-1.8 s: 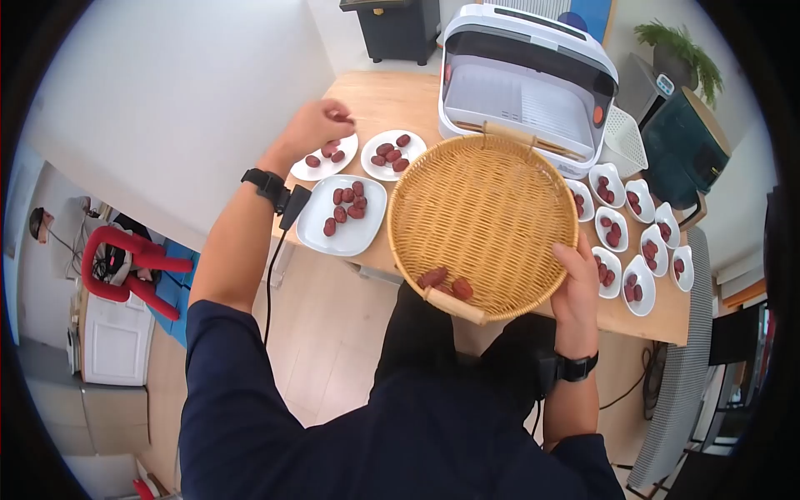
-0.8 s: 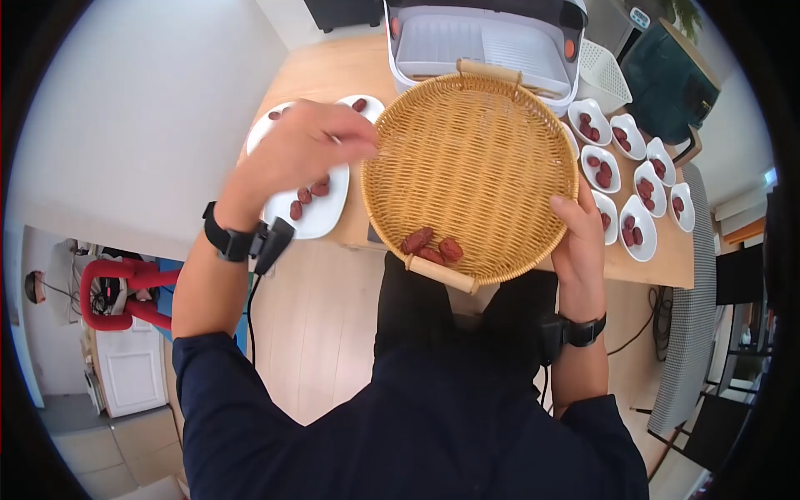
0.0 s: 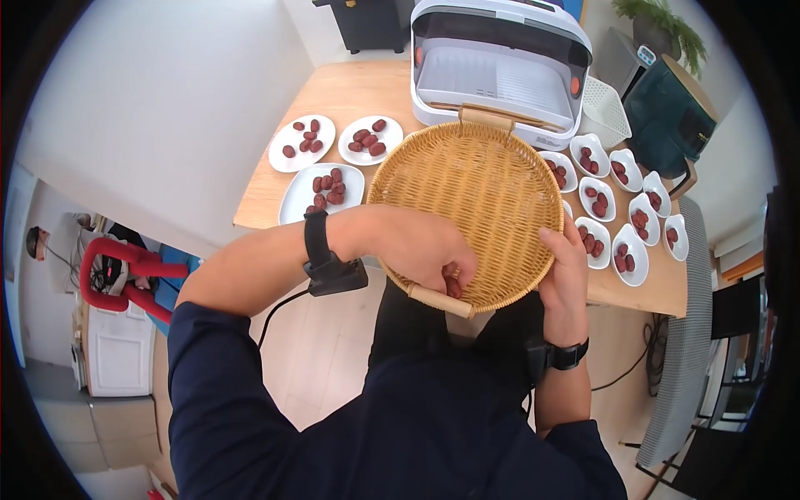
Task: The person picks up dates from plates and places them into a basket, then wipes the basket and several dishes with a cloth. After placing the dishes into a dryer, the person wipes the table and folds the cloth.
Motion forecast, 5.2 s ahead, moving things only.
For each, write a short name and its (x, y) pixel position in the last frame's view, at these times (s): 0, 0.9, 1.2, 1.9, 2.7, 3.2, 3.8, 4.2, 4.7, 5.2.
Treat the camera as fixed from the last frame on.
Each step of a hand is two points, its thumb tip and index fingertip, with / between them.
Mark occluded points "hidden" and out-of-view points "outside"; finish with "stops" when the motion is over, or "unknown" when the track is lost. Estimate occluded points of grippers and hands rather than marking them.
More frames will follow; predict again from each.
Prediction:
round wicker basket: (465, 216) (457, 219) (457, 217) (454, 216) (480, 203) (481, 202) (469, 201) (461, 198) (446, 187) (312, 164)
handful of red dates: (451, 280) (449, 291) (450, 289) (448, 271) (284, 148) (284, 152) (308, 204) (312, 201) (325, 204) (325, 204)
left hand: (447, 292)/(455, 290) (440, 300)/(452, 299) (439, 292)/(451, 292) (444, 284)/(451, 279) (293, 134)/(289, 131) (288, 142)/(284, 145) (310, 193)/(302, 194) (309, 204)/(309, 196) (344, 213)/(362, 203) (262, 232)/(268, 201)
right hand: (543, 229)/(543, 199) (535, 226)/(536, 197) (535, 226)/(537, 195) (532, 223)/(536, 197) (561, 219)/(559, 191) (562, 218)/(559, 189) (552, 214)/(549, 182) (546, 207)/(542, 178) (532, 196)/(533, 167) (418, 234)/(429, 200)

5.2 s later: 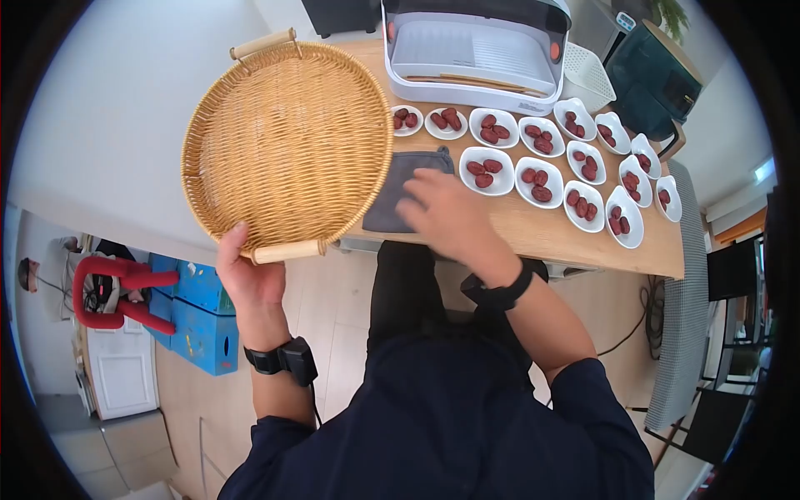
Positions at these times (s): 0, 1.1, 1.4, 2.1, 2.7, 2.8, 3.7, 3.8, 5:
round wicker basket: (288, 147) (425, 195) (393, 176) (435, 127) (427, 102) (438, 120) (274, 81) (271, 76) (332, 63)
gray cloth: (402, 187) (374, 147) (436, 216) (440, 38) (441, 175) (408, 225) (374, 263) (386, 226) (397, 214)
left hand: (242, 224)/(246, 191) (350, 196)/(355, 176) (312, 193)/(313, 160) (348, 131)/(349, 99) (353, 138)/(324, 82) (361, 160)/(328, 95) (219, 124)/(230, 111) (226, 103)/(235, 94) (295, 74)/(297, 77)
right hand: (405, 210)/(413, 174) (388, 194)/(372, 170) (461, 243)/(447, 233) (458, 74)/(445, 43) (463, 204)/(454, 190) (446, 227)/(432, 210) (395, 251)/(371, 249) (407, 231)/(385, 218) (424, 223)/(411, 203)

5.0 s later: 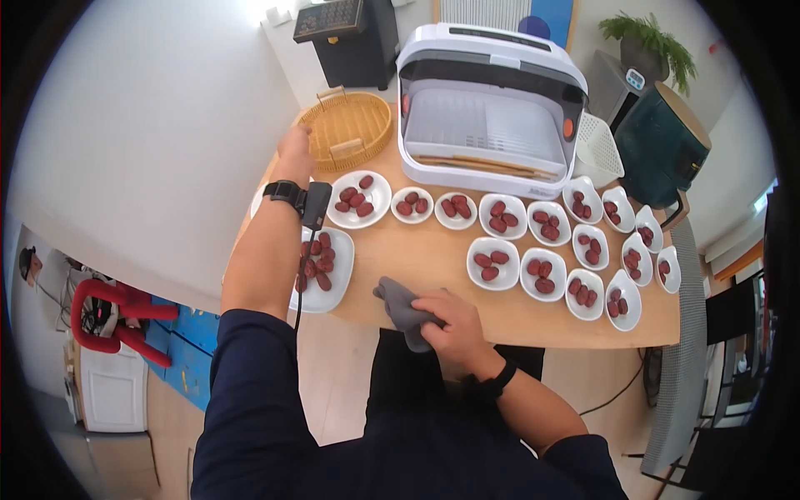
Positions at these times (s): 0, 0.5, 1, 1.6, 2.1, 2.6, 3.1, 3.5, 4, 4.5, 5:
gray cloth: (405, 312) (396, 248) (435, 318) (433, 251) (457, 316) (541, 332) (593, 350) (645, 339) (626, 347) (414, 304) (424, 269)
left hand: (307, 140)/(308, 141) (340, 268)/(346, 258) (417, 329)/(411, 304) (448, 280)/(443, 249) (460, 353)/(470, 330) (522, 354)/(548, 316) (473, 311)/(479, 303) (477, 315)/(481, 311) (476, 317)/(481, 313) (346, 266)/(346, 257) (432, 283)/(427, 260)
right hand: (430, 322)/(419, 303) (410, 267)/(402, 257) (442, 323)/(437, 306) (483, 332)/(479, 328) (489, 347)/(487, 338) (530, 370)/(535, 351) (612, 361)/(611, 353) (660, 345)/(657, 339) (647, 347)/(646, 346) (451, 305)/(447, 284) (444, 327)/(442, 322)

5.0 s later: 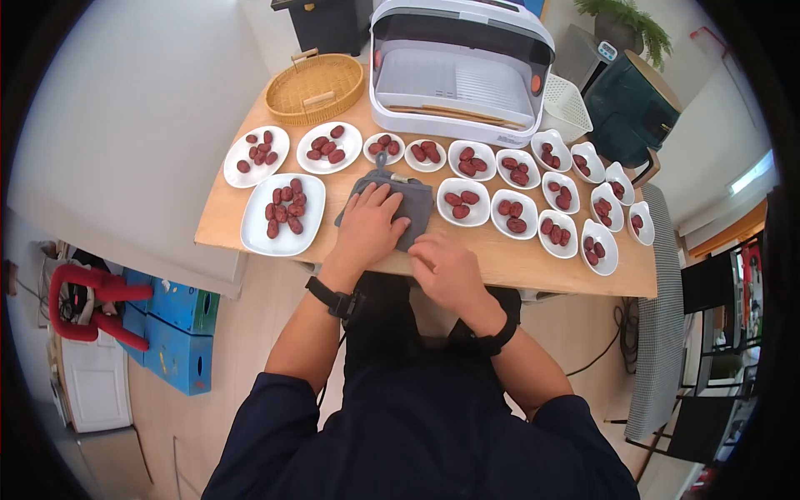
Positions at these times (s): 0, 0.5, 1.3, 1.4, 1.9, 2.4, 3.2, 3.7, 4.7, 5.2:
gray cloth: (395, 206) (382, 206) (447, 203) (463, 191) (497, 78) (479, 84) (454, 80) (454, 73) (410, 65) (407, 80)
left hand: (404, 220)/(398, 198) (407, 223)/(389, 194) (428, 183)/(437, 186) (423, 161)/(436, 168) (406, 103)/(413, 120) (414, 113)/(406, 129) stops
right hand: (418, 260)/(415, 255) (430, 270)/(428, 265) (436, 227)/(453, 180) (468, 203)/(472, 166) (486, 67)/(490, 59) (469, 80)/(459, 75) (446, 77)/(438, 81) (443, 68)/(437, 64) (388, 57)/(391, 55) (388, 79)/(386, 74)

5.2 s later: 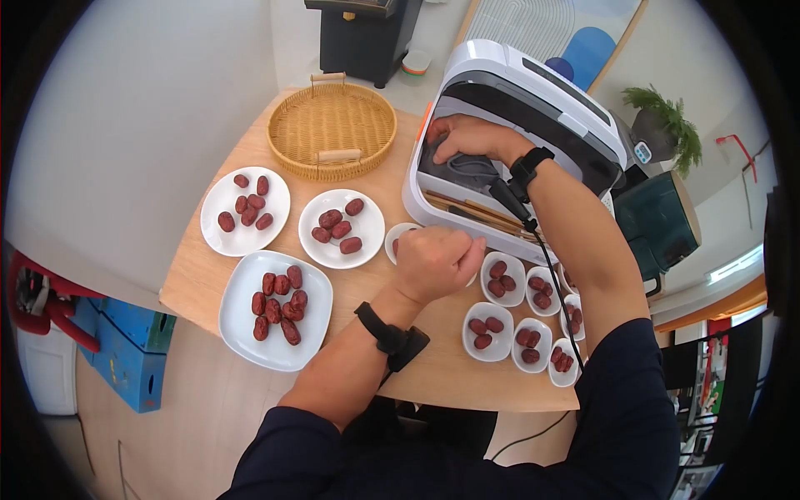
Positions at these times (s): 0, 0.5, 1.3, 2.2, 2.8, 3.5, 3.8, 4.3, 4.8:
gray cloth: (458, 162) (466, 168) (526, 224) (380, 332) (526, 420) (466, 413) (467, 417) (434, 390) (411, 348)
left hand: (478, 237)/(457, 256) (476, 236)/(456, 255) (473, 232)/(451, 254) (285, 383)/(302, 394) (382, 386)/(378, 397) (461, 422)/(460, 389) (431, 391)/(454, 374) (411, 361)/(404, 332) (410, 356)/(404, 323)
right hand: (437, 156)/(432, 145) (443, 168)/(434, 155) (525, 208)/(517, 184) (378, 336)/(375, 309) (527, 427)/(527, 411) (489, 432)/(481, 396) (511, 411)/(516, 375) (478, 388)/(491, 349) (410, 412)/(424, 382)

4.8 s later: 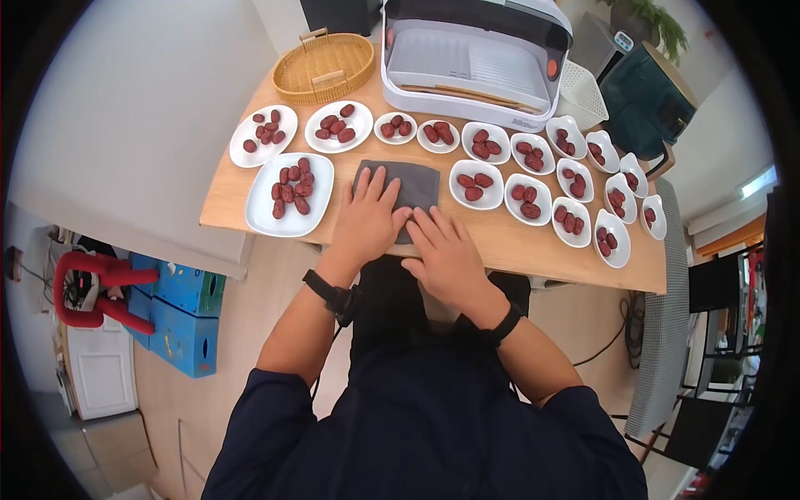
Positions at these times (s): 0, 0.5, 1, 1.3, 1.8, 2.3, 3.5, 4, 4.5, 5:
round wicker basket: (325, 67) (325, 67) (325, 67) (325, 67) (325, 67) (325, 67) (325, 67) (325, 67) (325, 63) (295, 43)
pale blue square plate: (289, 194) (289, 194) (289, 194) (289, 194) (295, 197) (299, 193) (298, 191) (308, 181) stops
left hand: (403, 211)/(394, 182) (348, 164)/(340, 151) (235, 159)/(232, 167) (249, 164)/(247, 177) (259, 207)/(258, 210) (260, 197)/(257, 199) (266, 209)/(260, 214) (315, 88)/(309, 83) (338, 90)/(328, 81) (303, 91)/(291, 83)
right hand: (409, 263)/(414, 225) (417, 254)/(423, 233) (410, 252)/(414, 233) (411, 251)/(414, 233) (412, 249)/(414, 232) (414, 246)/(417, 231) stops

